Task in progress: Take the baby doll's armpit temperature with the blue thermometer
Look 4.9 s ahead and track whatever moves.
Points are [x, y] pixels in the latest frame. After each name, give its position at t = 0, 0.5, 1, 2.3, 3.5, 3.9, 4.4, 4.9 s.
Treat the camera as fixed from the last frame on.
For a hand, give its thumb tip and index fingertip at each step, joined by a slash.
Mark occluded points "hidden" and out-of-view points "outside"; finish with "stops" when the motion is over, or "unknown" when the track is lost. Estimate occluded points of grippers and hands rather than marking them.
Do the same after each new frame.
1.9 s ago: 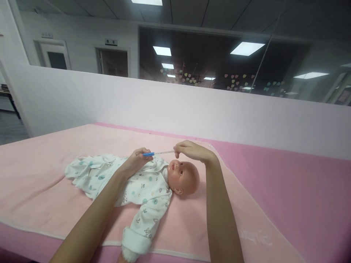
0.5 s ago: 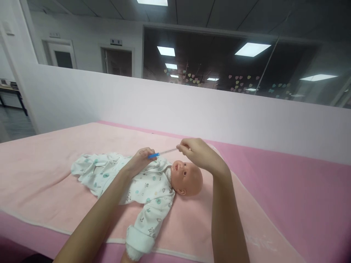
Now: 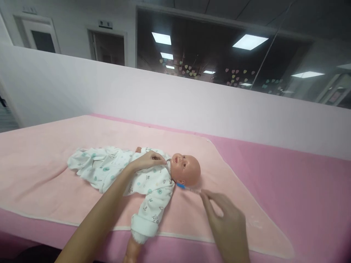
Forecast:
glass thermometer with blue end: [189, 188] [179, 193] hidden [177, 188] stops
left hand: [165, 163]/[167, 164] [161, 163]/[166, 165] [160, 157]/[164, 154] [158, 164]/[162, 163] stops
right hand: [207, 194]/[202, 195] [182, 197]/[181, 209] [162, 166]/[160, 157] [161, 166]/[162, 157] stops

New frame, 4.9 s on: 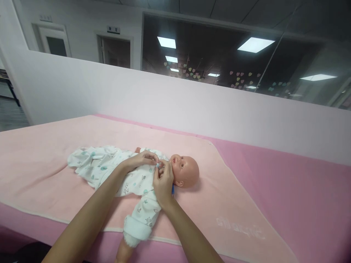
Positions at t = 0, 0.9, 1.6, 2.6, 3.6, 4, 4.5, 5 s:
left hand: [157, 164]/[160, 163] [152, 142]/[156, 144] [145, 165]/[146, 169] [143, 162]/[150, 159] [138, 168]/[147, 160] [139, 168]/[144, 163] [139, 169]/[141, 163] [140, 168]/[141, 165]
right hand: [159, 168]/[159, 161] [145, 165]/[141, 161] [148, 166]/[144, 163] stops

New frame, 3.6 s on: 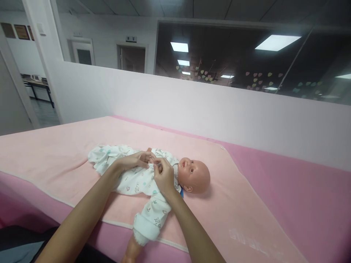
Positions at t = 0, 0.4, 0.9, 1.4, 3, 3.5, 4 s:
left hand: [149, 168]/[157, 161] [150, 168]/[154, 163] [150, 169]/[152, 163] [151, 169]/[151, 165] unknown

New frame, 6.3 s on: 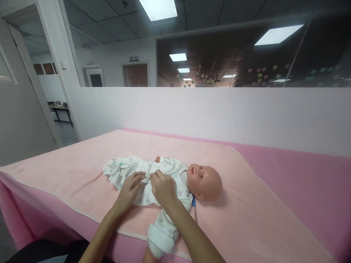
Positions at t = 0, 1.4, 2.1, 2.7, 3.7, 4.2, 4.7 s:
glass thermometer with blue end: [195, 207] [195, 207] [195, 207] [195, 207] [216, 171] [213, 171] outside
left hand: [143, 181]/[148, 178] [145, 181]/[146, 179] [144, 183]/[145, 182] [143, 182]/[142, 184] [174, 161]/[172, 162] stops
right hand: [153, 178]/[152, 177] [153, 177]/[153, 178] [153, 177]/[153, 178] [166, 206]/[164, 194] [249, 163]/[248, 167] [236, 164]/[241, 173] [321, 143]/[333, 156]

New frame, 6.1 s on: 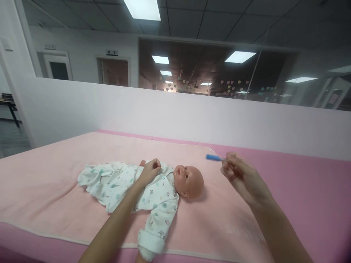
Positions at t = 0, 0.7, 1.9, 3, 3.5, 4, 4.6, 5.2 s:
glass thermometer with blue end: [221, 159] [203, 172] [222, 161] [185, 206] [184, 205] stops
left hand: [159, 168]/[160, 167] [158, 167]/[158, 166] [160, 167]/[159, 167] [163, 178]/[167, 176] [162, 178]/[166, 178] [162, 178]/[165, 177] [164, 180]/[167, 175] [164, 172]/[166, 170]
right hand: [225, 155]/[227, 162] [219, 160]/[219, 159] [217, 163]/[219, 162] [188, 220]/[187, 228] [165, 170]/[160, 172] [165, 180]/[159, 170] [166, 179]/[161, 170] [168, 179]/[161, 172]

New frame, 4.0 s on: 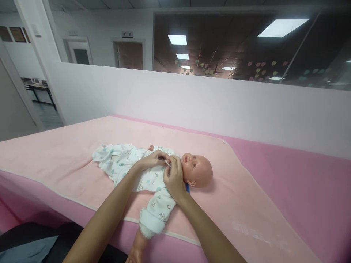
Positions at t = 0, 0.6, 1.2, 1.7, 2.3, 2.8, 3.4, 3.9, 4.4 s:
left hand: [168, 164]/[171, 164] [170, 166]/[173, 161] [170, 158]/[172, 156] [154, 166]/[158, 164] [154, 163]/[153, 164] [154, 166]/[156, 163] [154, 165]/[156, 165] [154, 162]/[157, 161] [153, 161]/[156, 160]
right hand: [171, 166]/[165, 156] [172, 165]/[167, 156] [174, 166]/[166, 158] [172, 169]/[163, 160] [157, 168]/[156, 168] [157, 166]/[156, 168] stops

